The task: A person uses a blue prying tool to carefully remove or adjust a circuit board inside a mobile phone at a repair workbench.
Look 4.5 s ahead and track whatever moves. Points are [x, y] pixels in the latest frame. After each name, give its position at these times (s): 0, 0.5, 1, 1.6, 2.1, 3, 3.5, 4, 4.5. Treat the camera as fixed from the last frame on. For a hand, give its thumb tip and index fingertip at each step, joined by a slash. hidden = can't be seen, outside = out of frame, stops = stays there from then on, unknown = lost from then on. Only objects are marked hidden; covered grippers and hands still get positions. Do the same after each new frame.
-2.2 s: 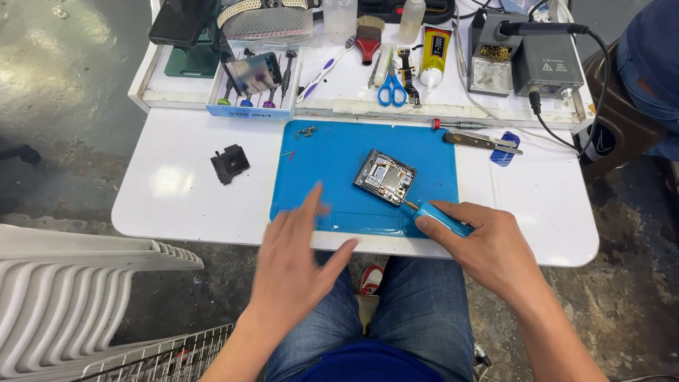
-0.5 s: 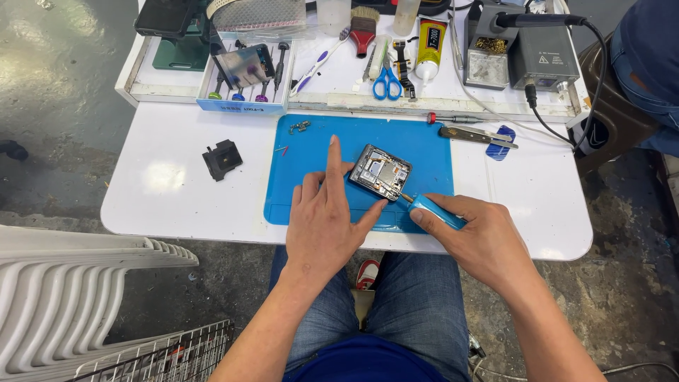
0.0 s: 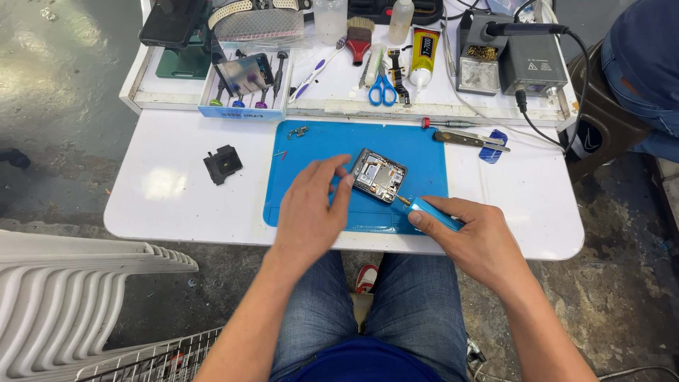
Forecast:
blue-handled prying tool: [425, 209] [432, 222] [429, 214] [428, 212] stops
left hand: [350, 180]/[350, 159] [266, 219]/[274, 223] [328, 243]/[317, 212] [374, 203]/[342, 146] [374, 204]/[342, 148] [370, 197]/[340, 147] stops
right hand: [415, 213]/[422, 204] [426, 233]/[424, 209] [418, 222]/[428, 206] [418, 219]/[426, 205] stops

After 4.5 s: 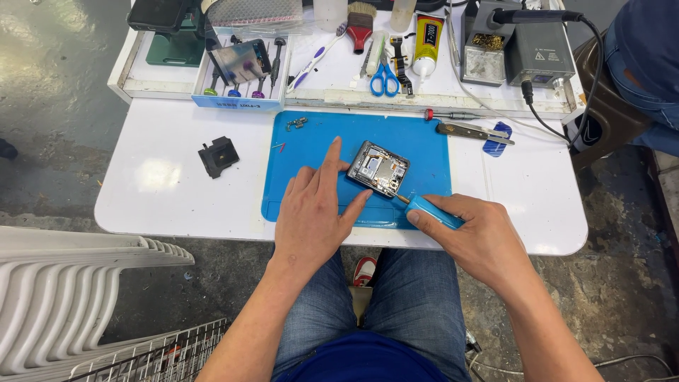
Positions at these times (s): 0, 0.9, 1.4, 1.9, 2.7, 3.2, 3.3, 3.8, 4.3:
left hand: [369, 193]/[339, 140] [369, 193]/[338, 141] [345, 159]/[341, 172] [316, 177]/[314, 162] [363, 194]/[346, 141] stops
right hand: [414, 215]/[422, 200] [414, 215]/[422, 200] [424, 202]/[433, 195] [416, 213]/[426, 204] stops

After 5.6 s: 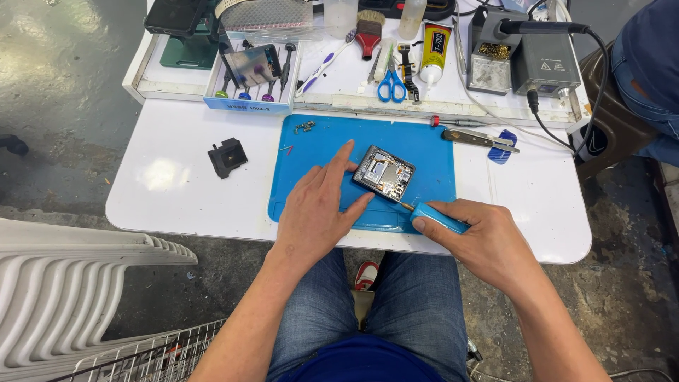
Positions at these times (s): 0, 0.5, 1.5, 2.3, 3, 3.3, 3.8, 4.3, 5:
blue-handled prying tool: [430, 214] [431, 215] [436, 211] [419, 278] [461, 201] [436, 205] [433, 202] stops
opened folding phone with exposed circuit board: [384, 173] [384, 173] [384, 173] [384, 173] [391, 172] [379, 187] stops
left hand: [370, 197]/[353, 144] [370, 197]/[353, 145] [360, 171]/[354, 176] [261, 279]/[249, 299] [402, 198]/[372, 128] [373, 228]/[354, 121] [377, 213]/[335, 133] stops
right hand: [421, 219]/[429, 209] [422, 219]/[428, 209] [429, 213]/[437, 207] [415, 292]/[404, 264] [452, 205]/[456, 197] [428, 211]/[437, 201] [422, 209]/[435, 194] stops

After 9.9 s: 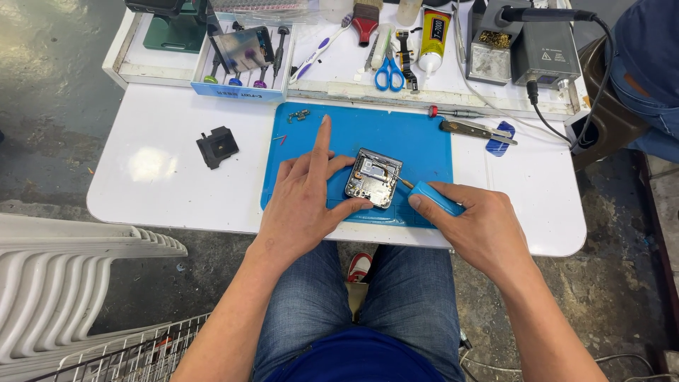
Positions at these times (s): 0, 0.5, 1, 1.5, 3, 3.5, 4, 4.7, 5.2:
blue-handled prying tool: [429, 194] [429, 194] [428, 195] [428, 195] [429, 196] [432, 194] [437, 195] [439, 213] [436, 197]
left hand: [373, 205]/[328, 123] [373, 205]/[328, 123] [373, 205]/[329, 122] [373, 206]/[329, 122] [372, 206]/[328, 122] [345, 168]/[349, 146] [346, 136]/[342, 153] [271, 222]/[241, 262] [366, 227]/[320, 164]
right hand: [416, 200]/[428, 187] [418, 203]/[429, 186] [416, 201]/[428, 187] [416, 201]/[428, 186] [418, 203]/[429, 186] [424, 201]/[432, 196] [430, 199]/[437, 195] [431, 226]/[429, 202] [424, 206]/[436, 186]

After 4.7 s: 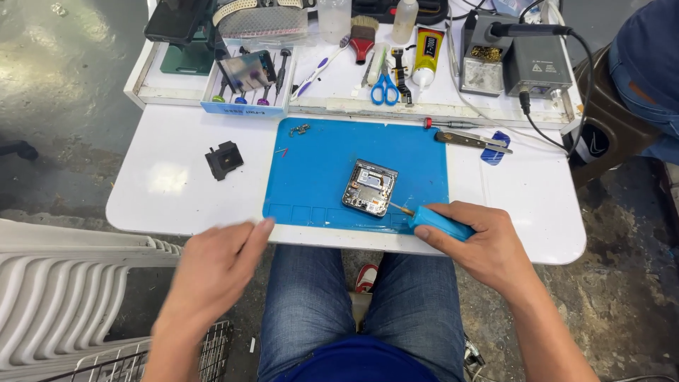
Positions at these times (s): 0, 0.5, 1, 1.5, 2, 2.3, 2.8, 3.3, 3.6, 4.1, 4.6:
blue-handled prying tool: [432, 220] [428, 204] [426, 203] [426, 204] [427, 205] [427, 206] [426, 202] [426, 200] [427, 202] [427, 201] [429, 206]
left hand: [270, 229]/[242, 267] [359, 233]/[316, 174] [395, 216]/[328, 149] [395, 217]/[328, 149] [396, 217]/[328, 149] [395, 217]/[329, 150] [395, 217]/[329, 149] [395, 217]/[329, 150] [395, 220]/[328, 148] [394, 218]/[329, 149] [367, 200]/[343, 157]
right hand: [423, 232]/[423, 209] [416, 212]/[429, 194] [415, 212]/[427, 194] [416, 213]/[427, 197] [416, 213]/[427, 197] [417, 214]/[427, 199] [414, 210]/[427, 194] [413, 206]/[426, 192] [414, 209]/[427, 193] [413, 207]/[426, 194] [420, 210]/[427, 198]

